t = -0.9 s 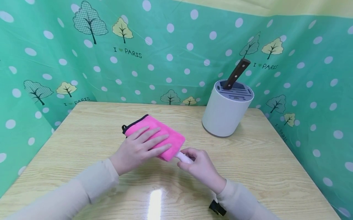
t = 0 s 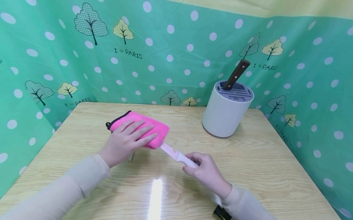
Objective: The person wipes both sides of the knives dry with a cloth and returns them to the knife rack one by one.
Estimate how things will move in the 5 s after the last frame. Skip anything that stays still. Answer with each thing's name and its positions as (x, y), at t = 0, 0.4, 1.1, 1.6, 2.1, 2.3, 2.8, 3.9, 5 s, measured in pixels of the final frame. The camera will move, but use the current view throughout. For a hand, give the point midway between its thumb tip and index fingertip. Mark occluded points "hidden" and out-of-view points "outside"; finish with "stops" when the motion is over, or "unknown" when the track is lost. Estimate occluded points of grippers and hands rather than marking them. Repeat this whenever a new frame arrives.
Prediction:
pink cloth with black trim: (140, 129) (136, 128) (144, 136) (148, 139) (153, 143) (154, 143) (153, 142) (138, 131) (141, 129)
left hand: (147, 137) (142, 136) (152, 145) (157, 150) (162, 154) (162, 155) (161, 152) (146, 137) (133, 130)

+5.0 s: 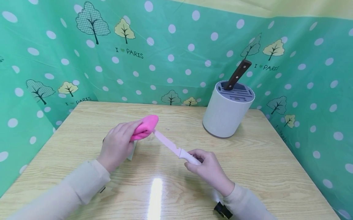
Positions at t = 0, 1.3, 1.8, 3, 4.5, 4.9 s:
pink cloth with black trim: (142, 128) (147, 142) (154, 149) (160, 154) (149, 147) (152, 148)
pale pink knife: (180, 153) (178, 148) (174, 146) (169, 145) (174, 151) (174, 149)
left hand: (134, 129) (138, 133) (144, 132) (151, 136) (136, 127) (140, 130)
right hand: (183, 162) (181, 158) (177, 156) (169, 155) (175, 162) (176, 161)

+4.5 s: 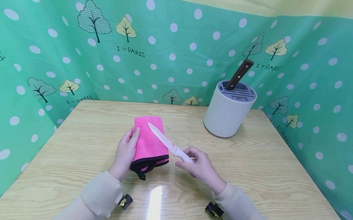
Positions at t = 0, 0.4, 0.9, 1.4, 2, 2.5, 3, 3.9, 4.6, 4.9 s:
pink cloth with black trim: (149, 146) (153, 148) (157, 152) (160, 155) (159, 155) (152, 150) (146, 146) (143, 142) (153, 146) (159, 146)
pale pink knife: (175, 150) (175, 149) (174, 148) (174, 147) (172, 147) (174, 150) (177, 153) (180, 145) (178, 139) (175, 136)
left hand: (137, 126) (141, 129) (145, 132) (150, 136) (149, 136) (141, 132) (133, 128) (129, 125) (143, 130) (151, 133)
right hand: (176, 162) (176, 160) (176, 160) (176, 158) (175, 159) (178, 161) (179, 164) (183, 150) (179, 143) (175, 141)

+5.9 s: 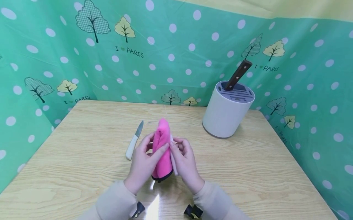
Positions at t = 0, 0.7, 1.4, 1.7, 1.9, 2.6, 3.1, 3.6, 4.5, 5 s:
pink cloth with black trim: (163, 151) (167, 154) (173, 160) (175, 166) (175, 166) (172, 161) (168, 158) (165, 155) (170, 162) (174, 169)
pale pink knife: (171, 139) (175, 138) (183, 131) (186, 129) (186, 129) (183, 131) (179, 136) (175, 139) (182, 133) (187, 129)
left hand: (161, 138) (167, 142) (174, 150) (176, 157) (176, 157) (173, 151) (169, 147) (166, 143) (170, 152) (176, 159)
right hand: (168, 142) (174, 140) (181, 133) (185, 131) (185, 130) (182, 133) (178, 139) (173, 143) (181, 136) (186, 131)

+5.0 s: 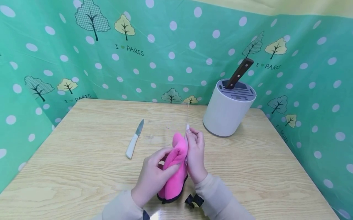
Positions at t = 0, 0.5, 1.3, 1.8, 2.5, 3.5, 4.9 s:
pink cloth with black trim: (175, 168) (177, 175) (176, 172) (173, 170) (171, 166) (166, 155) (168, 151)
pale pink knife: (188, 128) (190, 126) (191, 126) (190, 127) (188, 128) (185, 131) (179, 135)
left hand: (176, 159) (180, 164) (177, 159) (174, 157) (169, 153) (163, 142) (168, 138)
right hand: (187, 130) (190, 128) (187, 128) (188, 129) (188, 132) (179, 132) (174, 137)

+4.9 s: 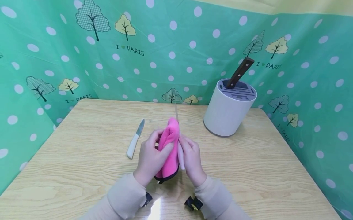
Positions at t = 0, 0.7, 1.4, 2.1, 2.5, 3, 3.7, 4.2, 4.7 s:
pink cloth with black trim: (168, 151) (176, 159) (179, 169) (173, 159) (169, 154) (172, 158) (176, 171) (179, 179) (178, 174)
pale pink knife: (179, 135) (188, 129) (193, 125) (186, 132) (182, 134) (184, 133) (192, 127) (194, 125) (205, 116)
left hand: (169, 138) (176, 147) (180, 156) (172, 145) (168, 141) (172, 146) (178, 157) (181, 165) (179, 160)
right hand: (174, 137) (183, 134) (189, 126) (182, 132) (179, 136) (181, 134) (190, 126) (191, 126) (204, 117)

